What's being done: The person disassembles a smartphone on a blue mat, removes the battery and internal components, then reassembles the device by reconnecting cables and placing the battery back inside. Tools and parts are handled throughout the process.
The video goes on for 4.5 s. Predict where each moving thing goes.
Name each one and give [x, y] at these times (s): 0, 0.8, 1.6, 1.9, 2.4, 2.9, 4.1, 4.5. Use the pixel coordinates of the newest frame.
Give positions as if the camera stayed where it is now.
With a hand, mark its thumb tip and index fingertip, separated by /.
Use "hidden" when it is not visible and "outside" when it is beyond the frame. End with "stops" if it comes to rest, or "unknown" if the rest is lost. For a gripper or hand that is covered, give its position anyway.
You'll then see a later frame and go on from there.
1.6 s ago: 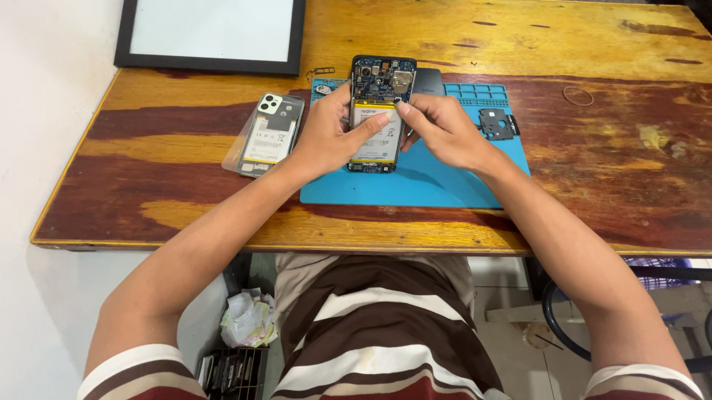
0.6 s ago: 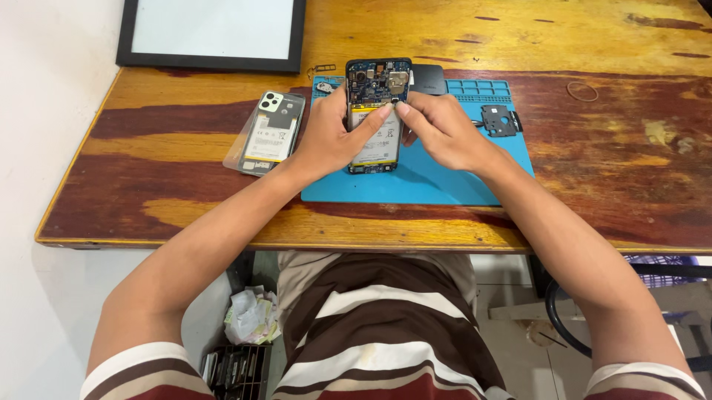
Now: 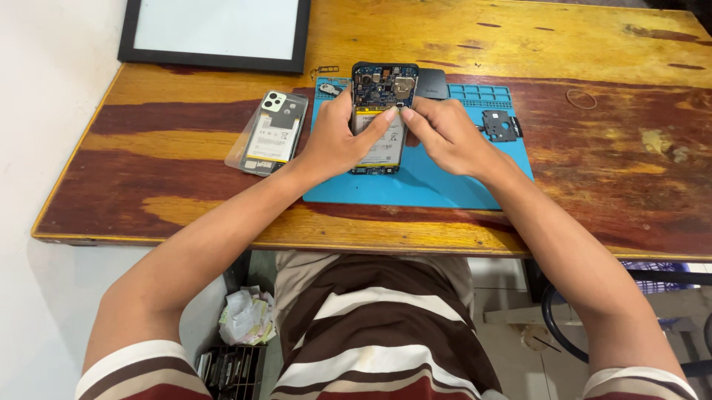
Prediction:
left hand: [392, 115]/[386, 99] [392, 116]/[377, 82] [391, 110]/[384, 88] [392, 109]/[385, 89] [387, 112]/[378, 80] [397, 126]/[381, 78] [405, 129]/[382, 82] [400, 155]/[390, 82]
right hand: [404, 110]/[403, 124] [401, 107]/[414, 109] [403, 105]/[407, 114] [402, 107]/[405, 112] [402, 106]/[403, 112] [402, 102]/[408, 114] [401, 99]/[413, 111] [405, 99]/[412, 107]

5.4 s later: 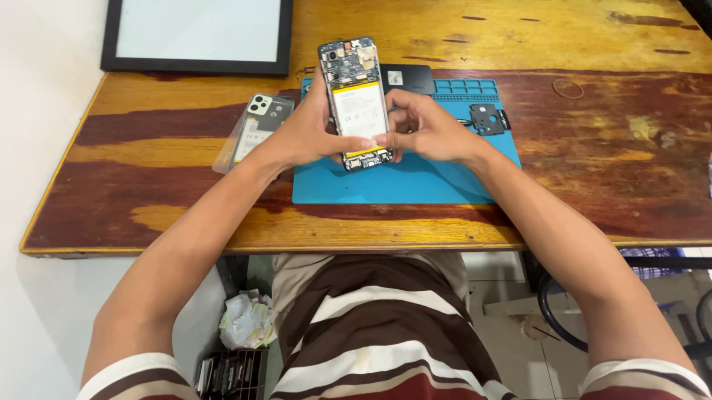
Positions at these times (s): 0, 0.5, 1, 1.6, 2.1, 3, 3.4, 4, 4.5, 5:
opened smartphone with exposed battery: [357, 106] [352, 102] [344, 94] [349, 100] [347, 96] [336, 79] [333, 77] [338, 86] [343, 94] [348, 69]
left hand: [364, 147]/[340, 61] [366, 142]/[336, 82] [367, 137]/[329, 82] [363, 137]/[338, 82] [365, 137]/[341, 86] [364, 111]/[321, 61] [366, 110]/[324, 67] [363, 117]/[334, 82] [361, 109]/[357, 92] [332, 66]/[341, 74]
right hand: [376, 141]/[376, 128] [379, 128]/[372, 119] [380, 128]/[383, 139] [382, 120]/[376, 140] [381, 115]/[374, 138] [377, 114]/[370, 119] [377, 120]/[380, 125] [388, 98]/[375, 119] [390, 98]/[376, 122] [409, 80]/[394, 87]

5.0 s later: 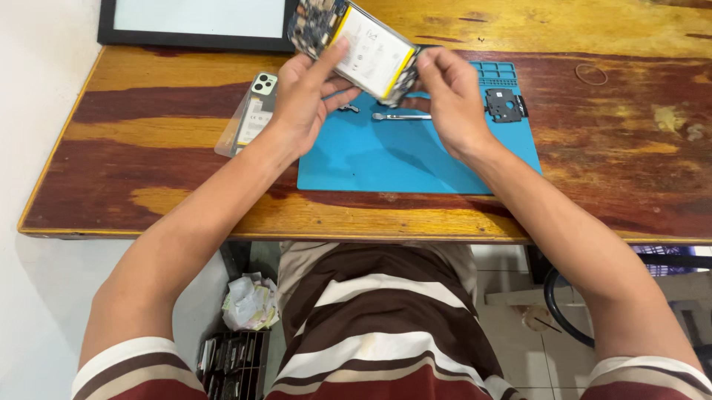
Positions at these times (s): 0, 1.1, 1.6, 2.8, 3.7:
opened smartphone with exposed battery: [358, 47] [365, 126] [364, 129] [367, 130] [374, 128]
left hand: [341, 43]/[351, 52] [384, 84]/[380, 78] [387, 80]/[385, 82] [391, 89]/[386, 85] [398, 128]/[389, 77]
right hand: [423, 60]/[407, 68] [406, 80]/[396, 74] [402, 84]/[394, 80] [403, 77]/[397, 79] [408, 81]/[406, 95]

